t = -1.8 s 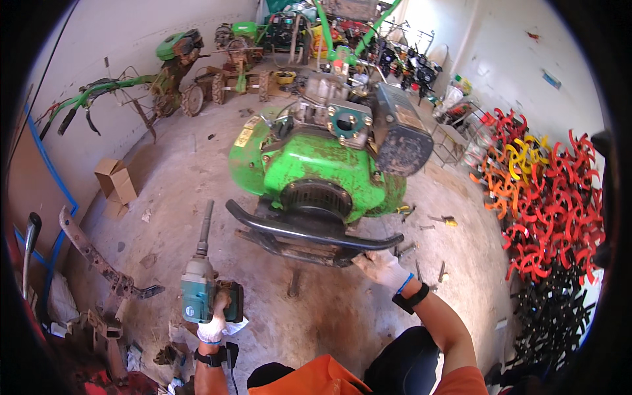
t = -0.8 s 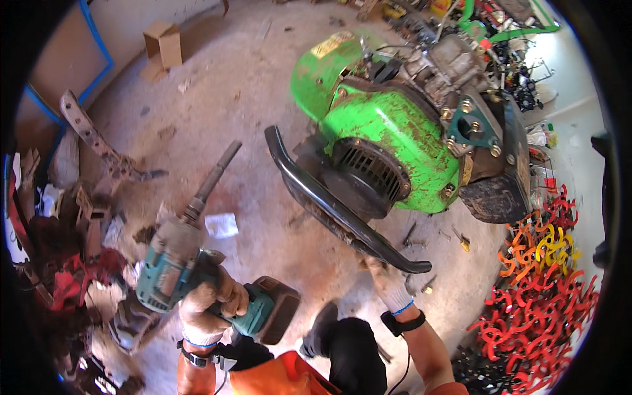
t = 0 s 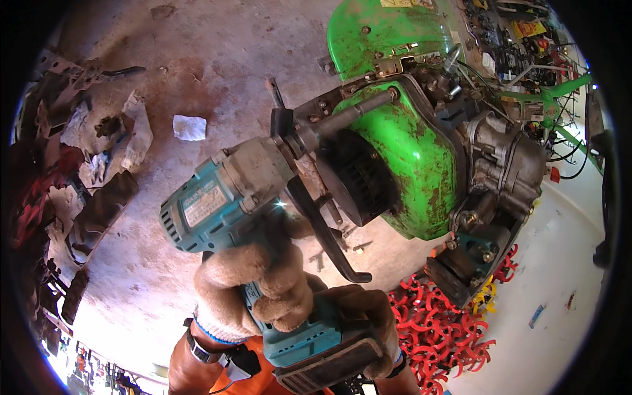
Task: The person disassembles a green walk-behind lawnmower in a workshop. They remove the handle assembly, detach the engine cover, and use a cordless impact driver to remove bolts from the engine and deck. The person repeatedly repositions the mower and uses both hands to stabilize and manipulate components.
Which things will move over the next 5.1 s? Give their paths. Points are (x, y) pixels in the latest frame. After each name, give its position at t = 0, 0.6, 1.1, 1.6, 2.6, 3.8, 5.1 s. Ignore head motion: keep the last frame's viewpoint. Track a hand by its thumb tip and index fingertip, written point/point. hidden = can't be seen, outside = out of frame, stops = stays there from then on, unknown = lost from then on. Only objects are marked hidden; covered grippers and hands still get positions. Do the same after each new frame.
teal cordless impact driver: (227, 196) (253, 201) (243, 192) (268, 221) (226, 206) (260, 143) (259, 145)
left hand: (249, 253)/(308, 218) (287, 253)/(341, 229) (253, 220)/(335, 226) (321, 261)/(331, 248) (240, 225)/(241, 211) (248, 115)/(260, 108) (262, 114)/(258, 106)
right hand: (361, 373)/(331, 297) (423, 384)/(382, 308) outside/(391, 315) (410, 389)/(390, 310) (333, 262)/(344, 256) (377, 259)/(397, 250) (369, 241)/(382, 228)

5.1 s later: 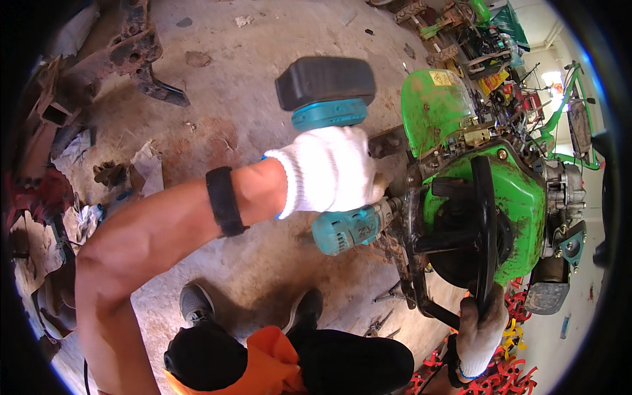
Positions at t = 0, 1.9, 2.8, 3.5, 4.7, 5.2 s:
teal cordless impact driver: (351, 225) (270, 305) (334, 330) (359, 303) (348, 298) (343, 300)
left hand: (357, 186)/(349, 176) (262, 331)/(251, 307) (332, 334)/(339, 321) (381, 316)/(378, 317) (365, 301)/(371, 290) (362, 298)/(369, 290)
right hand: (472, 304)/(477, 289) (488, 277)/(491, 241) (491, 322)/(477, 300) (421, 262)/(419, 249) (423, 257)/(415, 240) (420, 269)/(393, 269)

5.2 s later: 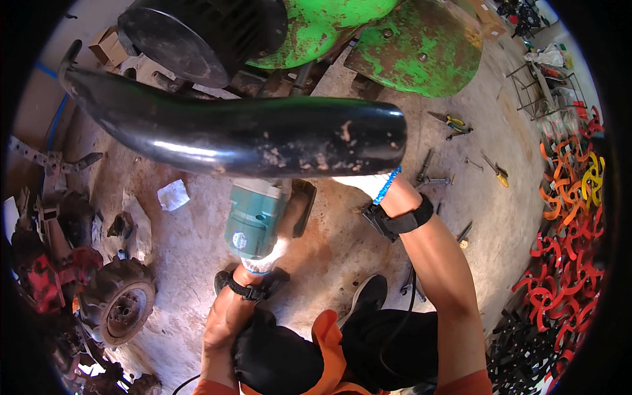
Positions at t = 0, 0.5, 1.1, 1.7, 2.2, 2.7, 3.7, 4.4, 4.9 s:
teal cordless impact driver: (257, 214) (253, 210) (258, 206) (257, 254) (255, 256) (222, 252) (230, 224) (220, 228) (223, 231)
left hand: (295, 202)/(297, 187) (296, 205)/(294, 190) (296, 206)/(292, 191) (275, 258)/(275, 245) (271, 265)/(274, 250) (244, 262)/(240, 245) (254, 234)/(251, 232) (240, 236)/(236, 231) (243, 239)/(239, 234)
right hand: (302, 112)/(306, 141) (300, 121)/(310, 140) (301, 112)/(303, 129) (305, 88)/(333, 82) (317, 88)/(328, 91) (407, 140)/(403, 139) (370, 185)/(373, 177) (291, 85)/(299, 82) (296, 75)/(323, 92)

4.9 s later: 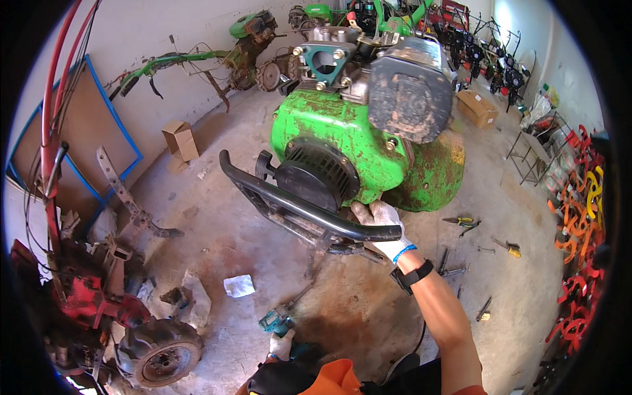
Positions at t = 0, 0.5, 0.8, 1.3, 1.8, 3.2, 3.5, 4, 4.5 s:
teal cordless impact driver: (275, 322) (243, 308) (206, 247) (240, 206) (248, 211) (298, 310) (322, 308) hidden hidden
left hand: (293, 330)/(289, 326) (265, 317)/(264, 319) (230, 255)/(229, 250) (253, 217)/(252, 201) (256, 206)/(251, 193) (292, 322)/(285, 302) (318, 304)/(318, 303) unknown
right hand: (353, 208)/(367, 218) (364, 206)/(364, 216) (363, 215)/(354, 216) (356, 228)/(350, 226) (348, 237)/(349, 228) (459, 260)/(452, 264) (464, 298)/(454, 293) unknown

